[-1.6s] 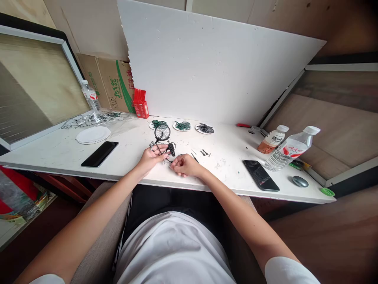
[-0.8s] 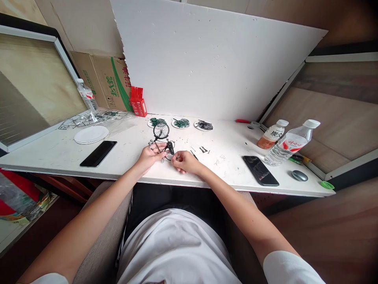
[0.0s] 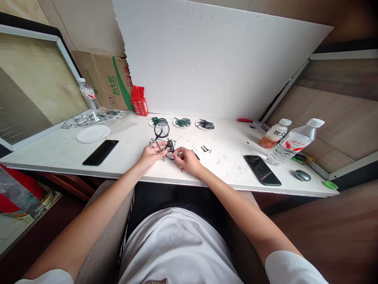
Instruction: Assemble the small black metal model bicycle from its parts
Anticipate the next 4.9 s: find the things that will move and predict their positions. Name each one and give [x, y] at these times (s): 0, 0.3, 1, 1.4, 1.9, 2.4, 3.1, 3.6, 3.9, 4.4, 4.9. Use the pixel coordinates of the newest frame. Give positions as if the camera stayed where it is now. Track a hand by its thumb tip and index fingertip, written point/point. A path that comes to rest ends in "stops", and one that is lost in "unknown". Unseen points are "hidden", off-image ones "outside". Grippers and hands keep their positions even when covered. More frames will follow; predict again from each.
right hand: [173, 155]/[175, 157] [174, 154]/[175, 155] [187, 143]/[187, 142] [187, 146]/[186, 138] [177, 143]/[176, 145] [183, 145]/[182, 145] [185, 148]/[183, 150] [184, 152]/[184, 154] [184, 153]/[183, 155] [183, 156]/[180, 157] [182, 157]/[182, 159]

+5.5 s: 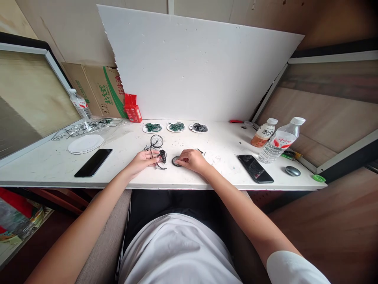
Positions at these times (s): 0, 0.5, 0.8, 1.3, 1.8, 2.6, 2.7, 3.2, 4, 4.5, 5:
black metal model bicycle frame with front wheel: [157, 151] [157, 152] [157, 152] [157, 152] [158, 152] [157, 152] [157, 153] [158, 152] [159, 151] [162, 148] [165, 147]
left hand: [162, 158]/[160, 153] [161, 158]/[160, 153] [161, 158]/[160, 153] [162, 158]/[160, 153] [161, 158]/[160, 153] [161, 158]/[160, 153] [161, 158]/[160, 153] [161, 158]/[159, 153] [162, 159]/[161, 153] [166, 158]/[164, 150] [170, 158]/[166, 151]
right hand: [175, 162]/[177, 164] [179, 164]/[178, 165] [179, 162]/[178, 164] [175, 162]/[175, 157] [173, 164]/[175, 156] [175, 162]/[176, 154] [175, 161]/[176, 155] [175, 161]/[175, 159] [179, 158]/[178, 159] [172, 162]/[172, 152] [174, 159]/[175, 158]

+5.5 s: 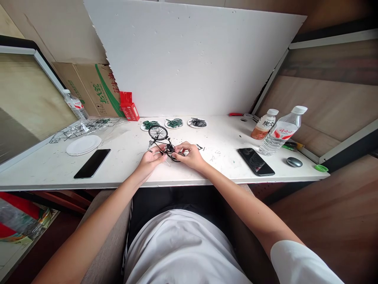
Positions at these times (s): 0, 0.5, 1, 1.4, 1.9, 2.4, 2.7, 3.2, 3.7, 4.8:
black metal model bicycle frame with front wheel: [162, 143] [163, 146] [162, 147] [161, 148] [162, 148] [160, 148] [160, 148] [159, 148] [158, 147] [154, 147]
left hand: [168, 156]/[165, 146] [169, 155]/[165, 148] [160, 147]/[164, 151] [163, 150]/[164, 152] [168, 154]/[167, 151] [168, 154]/[164, 150] [168, 154]/[165, 150] [167, 154]/[164, 149] [167, 155]/[161, 149] [162, 152]/[156, 149]
right hand: [172, 155]/[174, 152] [174, 153]/[174, 151] [173, 154]/[172, 152] [172, 155]/[171, 152] [172, 155]/[172, 153] [172, 155]/[170, 154] [172, 155]/[171, 156] [170, 158]/[170, 159] [170, 162]/[168, 161] [179, 158]/[177, 156]

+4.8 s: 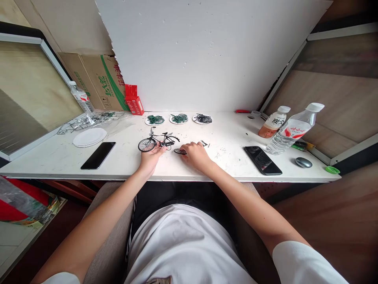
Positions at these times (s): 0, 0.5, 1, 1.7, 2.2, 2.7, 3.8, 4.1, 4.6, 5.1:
small black spoked model wheel: [181, 151] [175, 148] [174, 145] [174, 148] [175, 148] [175, 149] [179, 149] stops
left hand: [167, 147]/[161, 144] [167, 147]/[161, 142] [169, 150]/[165, 143] [170, 151]/[166, 144] [172, 152]/[167, 144] [171, 152]/[166, 145] [172, 152]/[170, 145] [171, 149]/[169, 145] stops
right hand: [184, 154]/[182, 152] [178, 149]/[174, 149] [179, 149]/[174, 148] [175, 152]/[174, 150] [174, 153]/[173, 151] [172, 156]/[173, 153] [176, 151]/[174, 148] [177, 150]/[174, 147] [176, 151]/[175, 143] [176, 149]/[174, 148]

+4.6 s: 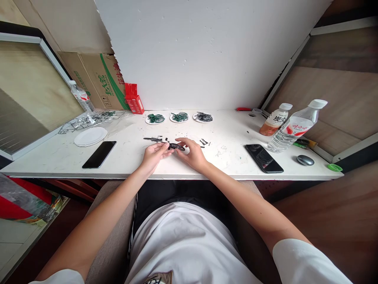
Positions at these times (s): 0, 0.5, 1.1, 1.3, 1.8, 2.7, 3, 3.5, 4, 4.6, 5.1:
left hand: [170, 144]/[169, 145] [169, 144]/[168, 145] [170, 146]/[166, 145] [171, 148]/[167, 143] [173, 151]/[169, 144] [173, 153]/[169, 144] [172, 152]/[170, 143] [169, 146]/[170, 143] [171, 146]/[172, 146] stops
right hand: [177, 150]/[175, 141] [176, 148]/[175, 147] [179, 148]/[175, 147] [179, 147]/[174, 147] [176, 149]/[171, 147] [178, 150]/[170, 146] [177, 150]/[170, 147] [174, 151]/[172, 149] stops

